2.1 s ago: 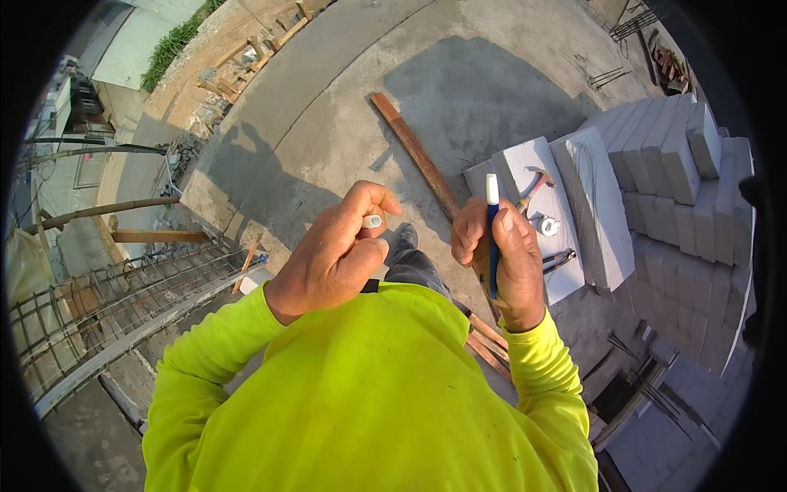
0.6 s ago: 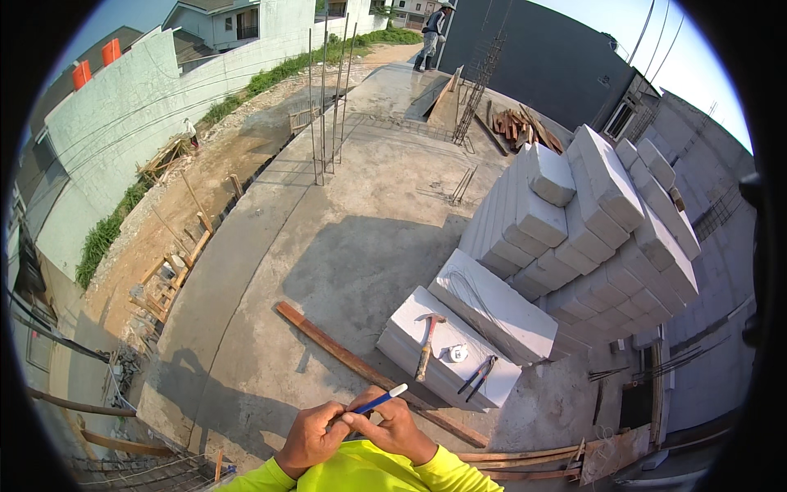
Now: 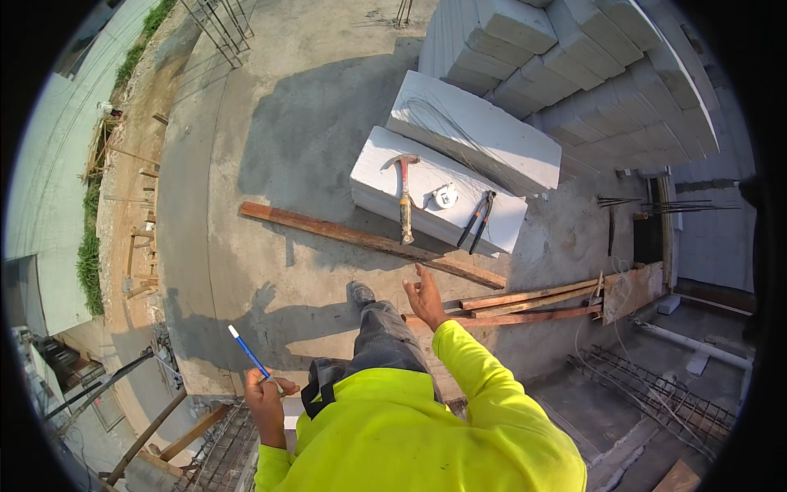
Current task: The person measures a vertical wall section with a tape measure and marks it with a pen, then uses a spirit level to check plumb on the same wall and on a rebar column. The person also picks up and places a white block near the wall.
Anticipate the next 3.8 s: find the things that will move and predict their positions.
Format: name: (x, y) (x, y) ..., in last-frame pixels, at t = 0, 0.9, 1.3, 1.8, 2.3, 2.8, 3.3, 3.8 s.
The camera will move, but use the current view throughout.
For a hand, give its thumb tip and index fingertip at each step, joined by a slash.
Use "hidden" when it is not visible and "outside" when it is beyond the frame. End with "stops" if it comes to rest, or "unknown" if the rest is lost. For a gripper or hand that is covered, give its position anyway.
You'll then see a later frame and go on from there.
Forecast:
blue and white marker pen: (252, 355) (280, 380) (245, 430) outside outside outside outside outside
white tape measure: (445, 197) (411, 259) (270, 443) outside outside hidden hidden hidden
left hand: (268, 380)/(271, 373) (293, 384)/(297, 385) (264, 437)/(261, 432) outside outside outside outside outside
right hand: (405, 283)/(417, 265) (409, 258)/(413, 241) (280, 445)/(258, 426) outside outside unknown

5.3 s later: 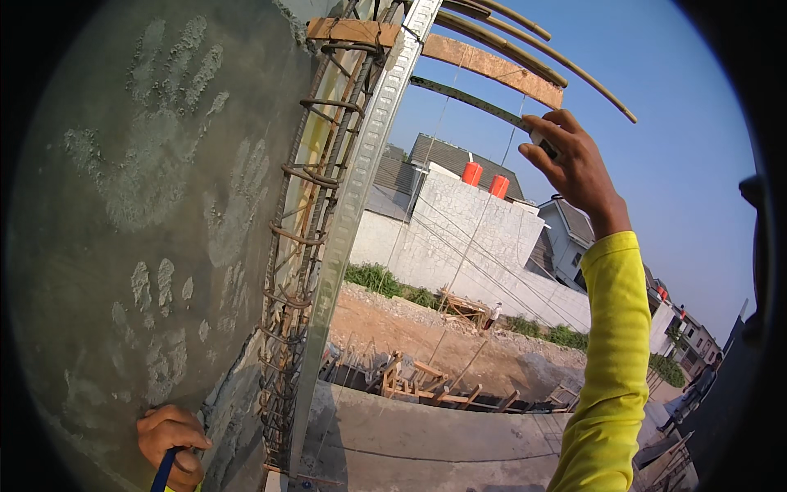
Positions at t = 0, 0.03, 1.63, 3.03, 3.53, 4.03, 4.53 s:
blue and white marker pen: (164, 471) (164, 471) (125, 451) outside (297, 488) stops
white tape measure: (544, 140) (544, 140) (575, 350) outside (352, 489) (341, 485) (340, 485)
left hand: (184, 450)/(196, 438) (184, 450)/(197, 438) (135, 440)/(159, 433) outside (308, 490)/(299, 486) stops
right hand: (524, 148)/(526, 123) (523, 147)/(526, 122) (581, 338)/(588, 307) outside (349, 491)/(347, 483) (340, 488)/(338, 479) (336, 489)/(336, 480)

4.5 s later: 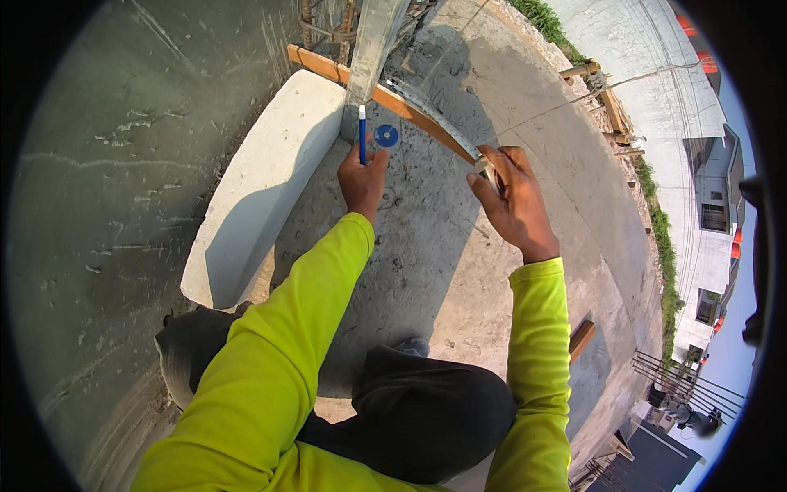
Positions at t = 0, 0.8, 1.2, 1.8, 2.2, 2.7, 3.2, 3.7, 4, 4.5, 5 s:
left hand: (386, 149)/(373, 135) (387, 147)/(381, 139) (390, 144)/(384, 139) (389, 144)/(383, 140) (389, 143)/(382, 138) (388, 143)/(382, 137) (388, 145)/(383, 139) (383, 147)/(379, 139) (380, 150)/(375, 142) (375, 153)/(371, 145) (373, 158)/(368, 151)

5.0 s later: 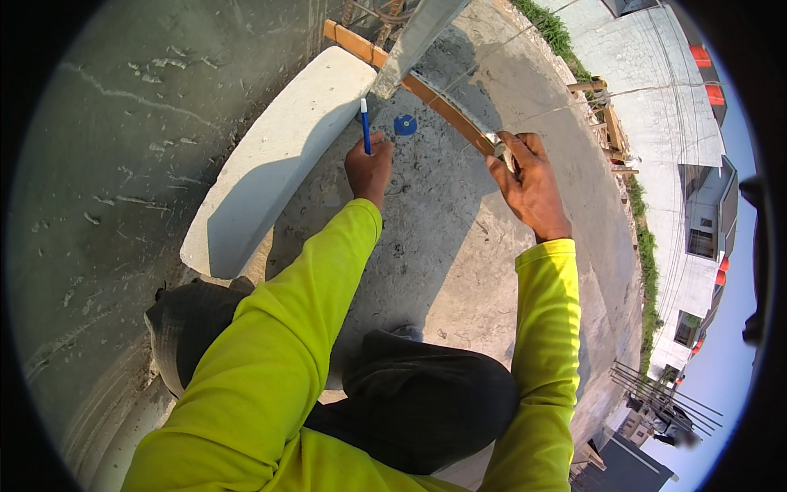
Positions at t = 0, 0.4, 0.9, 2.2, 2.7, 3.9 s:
blue and white marker pen: (365, 128) (364, 131) (364, 133) (338, 194) hidden hidden
white tape measure: (505, 156) (505, 155) (504, 155) (529, 267) hidden hidden
left hand: (388, 143)/(382, 136) (386, 146)/(380, 139) (384, 148)/(379, 141) (348, 204)/(351, 208) unknown
right hand: (491, 161)/(500, 138) (492, 161)/(501, 136) (491, 161)/(500, 136) (528, 266)/(519, 249) unknown

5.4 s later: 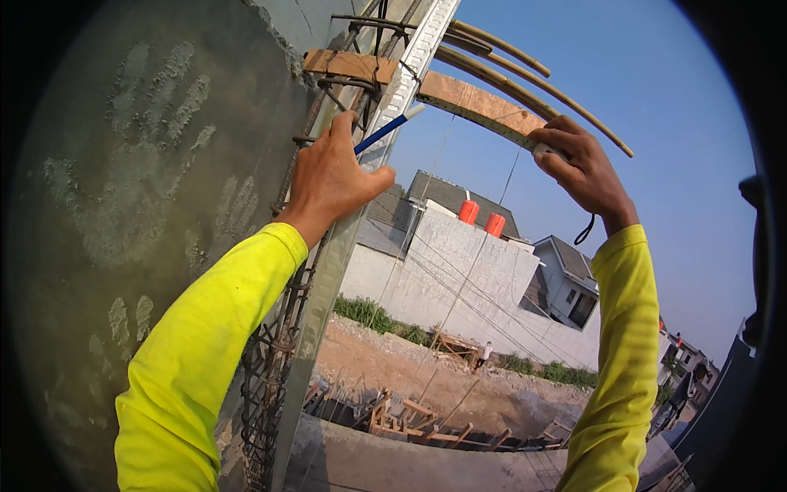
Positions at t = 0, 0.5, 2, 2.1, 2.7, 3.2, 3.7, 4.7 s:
blue and white marker pen: (382, 132) (382, 130) (263, 414) (260, 428) outside outside outside outside
white tape measure: (547, 153) (546, 151) outside outside outside hidden hidden hidden
left hand: (382, 168)/(348, 118) (378, 166)/(350, 118) (296, 393)/(300, 384) (287, 443)/(294, 443) outside unknown
right hand: (542, 155)/(535, 139) (542, 155)/(533, 138) outside outside outside unknown

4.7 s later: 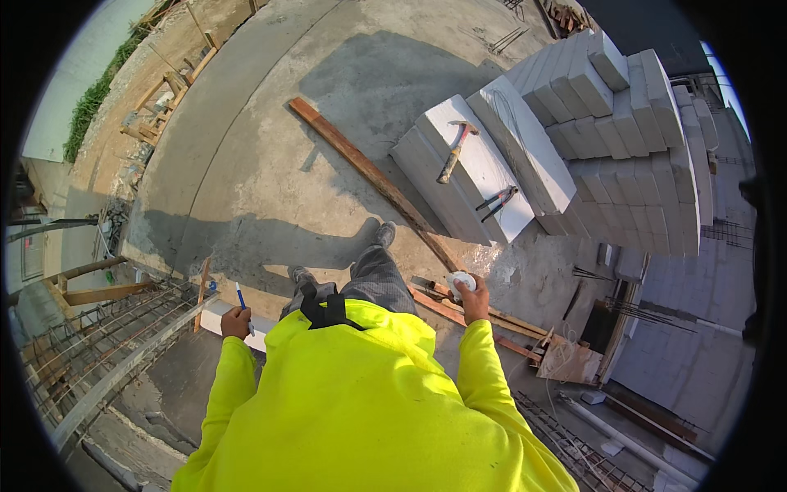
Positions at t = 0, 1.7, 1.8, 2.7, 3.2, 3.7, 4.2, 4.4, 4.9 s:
blue and white marker pen: (242, 303) (407, 156) (427, 150) (434, 171) (488, 181) (472, 177) (410, 129) (342, 120) (434, 103)
white tape measure: (462, 282) (490, 172) (490, 172) (490, 172) (490, 172) (490, 172) (490, 172) (490, 172) hidden
small white pen cap: (251, 328) (381, 164) (399, 157) (405, 174) (427, 173) (447, 173) (388, 138) hidden hidden
left hand: (247, 309)/(249, 313) (395, 161)/(396, 165) (416, 154)/(415, 158) (425, 173)/(420, 169) (482, 183)/(478, 177) (465, 177)/(460, 175) (401, 134)/(399, 135) (337, 131)/(336, 133) (440, 116)/(433, 115)
right hand: (457, 279)/(465, 274) (437, 257)/(441, 257) (416, 306)/(418, 310) (410, 352)/(408, 354) (394, 338)/(395, 340) (407, 329)/(407, 332) (466, 236)/(474, 241) (483, 203)/(493, 208) (491, 144)/(496, 143)

